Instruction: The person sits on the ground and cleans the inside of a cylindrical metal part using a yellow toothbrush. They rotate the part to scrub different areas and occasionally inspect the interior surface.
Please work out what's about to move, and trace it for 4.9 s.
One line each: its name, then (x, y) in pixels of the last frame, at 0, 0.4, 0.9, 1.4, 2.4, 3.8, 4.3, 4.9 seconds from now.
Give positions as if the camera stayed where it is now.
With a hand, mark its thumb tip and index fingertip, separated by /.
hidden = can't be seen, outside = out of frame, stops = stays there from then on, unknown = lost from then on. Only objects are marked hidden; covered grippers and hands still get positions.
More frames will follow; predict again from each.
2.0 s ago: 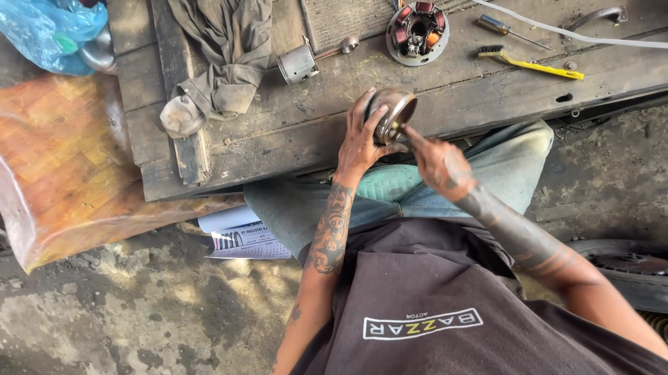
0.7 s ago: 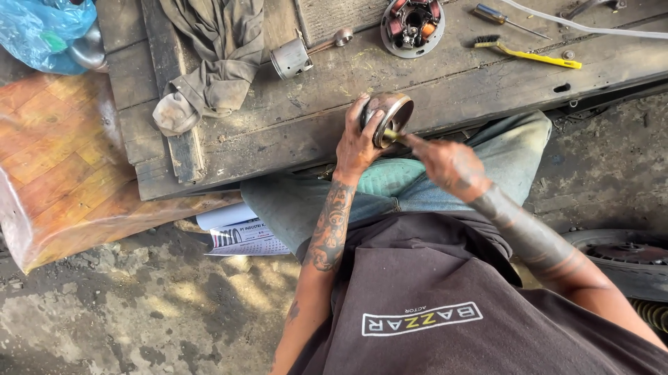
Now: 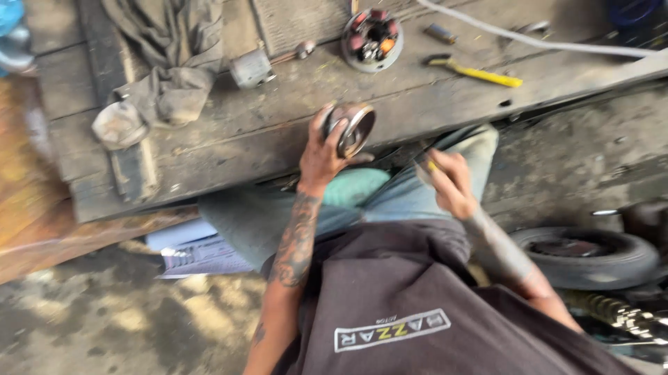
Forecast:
yellow toothbrush: (434, 170) (414, 161) (372, 153) (371, 156) (374, 151) (372, 147) (371, 152) (360, 148)
right hand: (432, 170)/(428, 157) (419, 164)/(413, 172) (390, 168)/(374, 153) (388, 173)/(369, 151) (400, 161)/(386, 148) (387, 165)/(376, 150) (381, 164)/(373, 154) (372, 163)/(362, 156)

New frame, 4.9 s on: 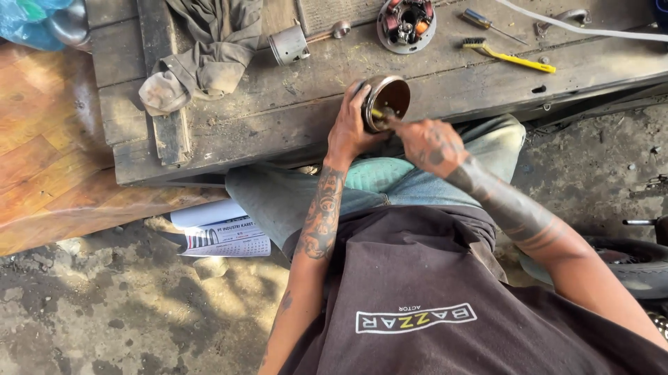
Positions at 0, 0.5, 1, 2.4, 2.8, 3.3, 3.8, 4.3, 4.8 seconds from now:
yellow toothbrush: (390, 121) (391, 124) (393, 125) (393, 94) (394, 90) (397, 107) (397, 127) (404, 128) (407, 126)
left hand: (389, 132)/(368, 84) (393, 129)/(368, 91) (391, 135)/(370, 89) (389, 129)/(367, 77) (389, 128)/(370, 78) (386, 128)/(373, 82) (392, 139)/(369, 86) (389, 137)/(379, 100) (390, 134)/(384, 102)
right hand: (401, 136)/(391, 130) (406, 137)/(390, 124) (409, 136)/(398, 121) (409, 95)/(395, 94) (405, 91)/(408, 88) (407, 106)/(414, 105) (409, 127)/(412, 125) (410, 139)/(409, 130) (413, 139)/(413, 133)

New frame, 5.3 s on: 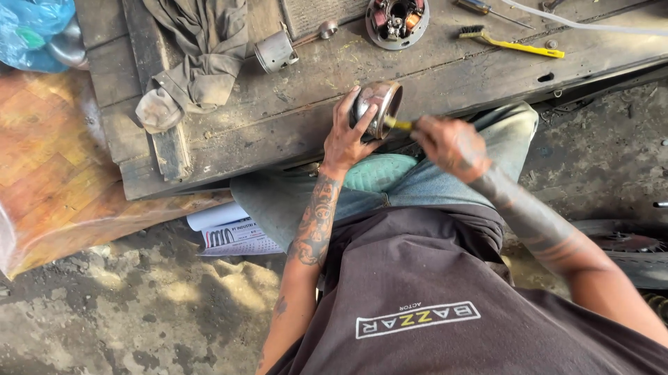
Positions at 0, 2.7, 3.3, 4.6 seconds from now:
cylindrical metal cup-shaped part: (378, 109) (395, 100) (386, 105) (380, 100)
yellow toothbrush: (405, 126) (549, 224) (410, 108) (392, 103)
left hand: (386, 133)/(376, 106) (412, 131)/(385, 99) (399, 134)/(374, 100) (387, 124)/(362, 84)
right hand: (416, 141)/(421, 137) (523, 194)/(517, 174) (424, 111)/(413, 107) (406, 121)/(402, 111)

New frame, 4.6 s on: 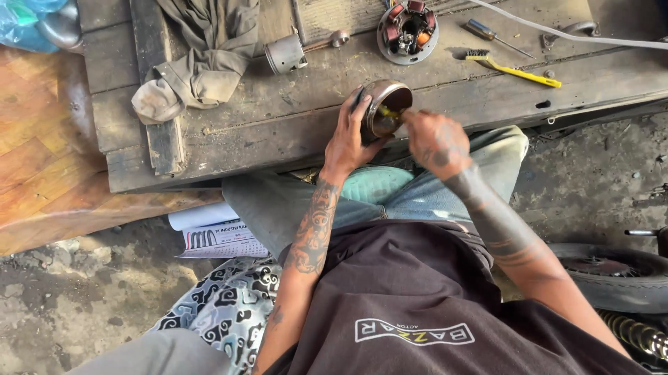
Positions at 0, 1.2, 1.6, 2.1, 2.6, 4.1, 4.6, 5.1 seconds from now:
yellow toothbrush: (397, 115) (379, 120) (380, 124) (377, 123) (381, 124) (385, 131) (394, 129) (396, 125)
left hand: (390, 135)/(370, 93) (388, 139)/(361, 86) (384, 136)/(357, 88) (387, 136)/(358, 88) (383, 135)/(355, 91) (379, 137)/(358, 95) (389, 139)/(367, 92) (388, 143)/(368, 93)
right hand: (410, 133)/(405, 123) (388, 138)/(391, 135) (402, 132)/(404, 128) (402, 134)/(389, 128) (389, 129)/(385, 128) (391, 131)/(390, 126) (411, 143)/(405, 137) (414, 134)/(410, 127)

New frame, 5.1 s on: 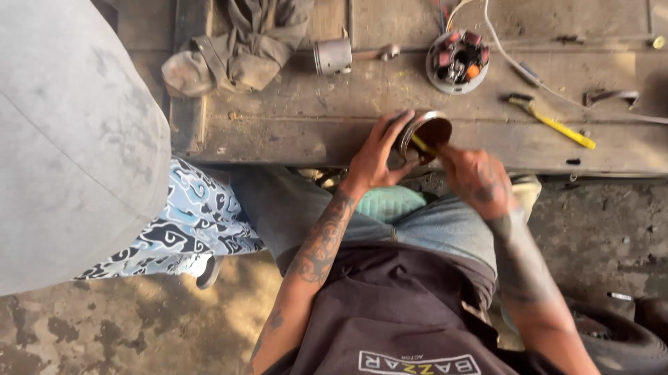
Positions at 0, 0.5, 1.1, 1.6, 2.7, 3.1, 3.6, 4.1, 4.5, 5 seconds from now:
yellow toothbrush: (430, 150) (439, 149) (432, 155) (427, 160) (439, 162) (446, 144) (448, 150) (436, 159) (435, 160) (437, 147)
left hand: (417, 166)/(412, 114) (414, 159)/(418, 118) (415, 167)/(421, 121) (415, 166)/(408, 124) (422, 172)/(414, 127) (423, 175)/(411, 130) (418, 169)/(411, 112) (405, 135)/(415, 107) (426, 172)/(420, 115) (421, 168)/(418, 116)
right hand: (447, 164)/(444, 155) (450, 161)/(446, 152) (440, 162)/(432, 160) (444, 171)/(434, 159) (453, 167)/(440, 166) (472, 148)/(459, 144) (458, 155)/(448, 152) (440, 167)/(431, 162) (442, 177)/(430, 161) (455, 168)/(438, 142)

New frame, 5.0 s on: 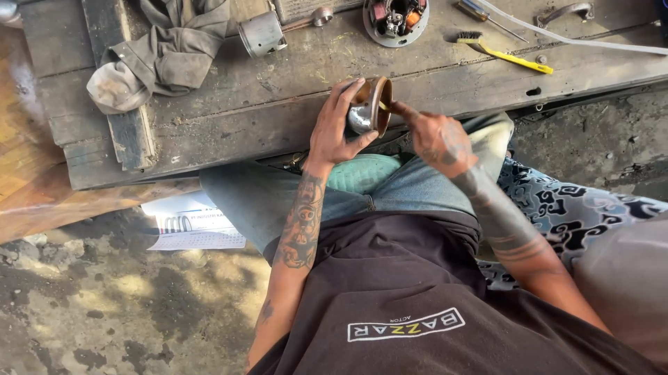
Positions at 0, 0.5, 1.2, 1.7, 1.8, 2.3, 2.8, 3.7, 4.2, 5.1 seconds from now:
yellow toothbrush: (392, 108) (391, 129) (406, 118) (407, 112) (399, 132) (398, 134) (399, 132) (402, 129) (403, 122) (401, 116)
left hand: (379, 134)/(364, 80) (377, 139)/(364, 84) (375, 137)/(355, 85) (384, 128)/(366, 82) (383, 131)/(365, 85) (384, 130)/(365, 86) (389, 145)/(367, 84) (382, 140)/(365, 87) (380, 138)/(364, 88) (378, 134)/(364, 77)
right hand: (414, 126)/(393, 103) (390, 144)/(387, 136) (405, 130)/(402, 125) (411, 118)/(401, 105) (397, 140)/(391, 133) (395, 146)/(392, 130) (404, 131)/(396, 116) (401, 142)/(400, 133) (405, 139)/(400, 130) (418, 129)/(399, 119)

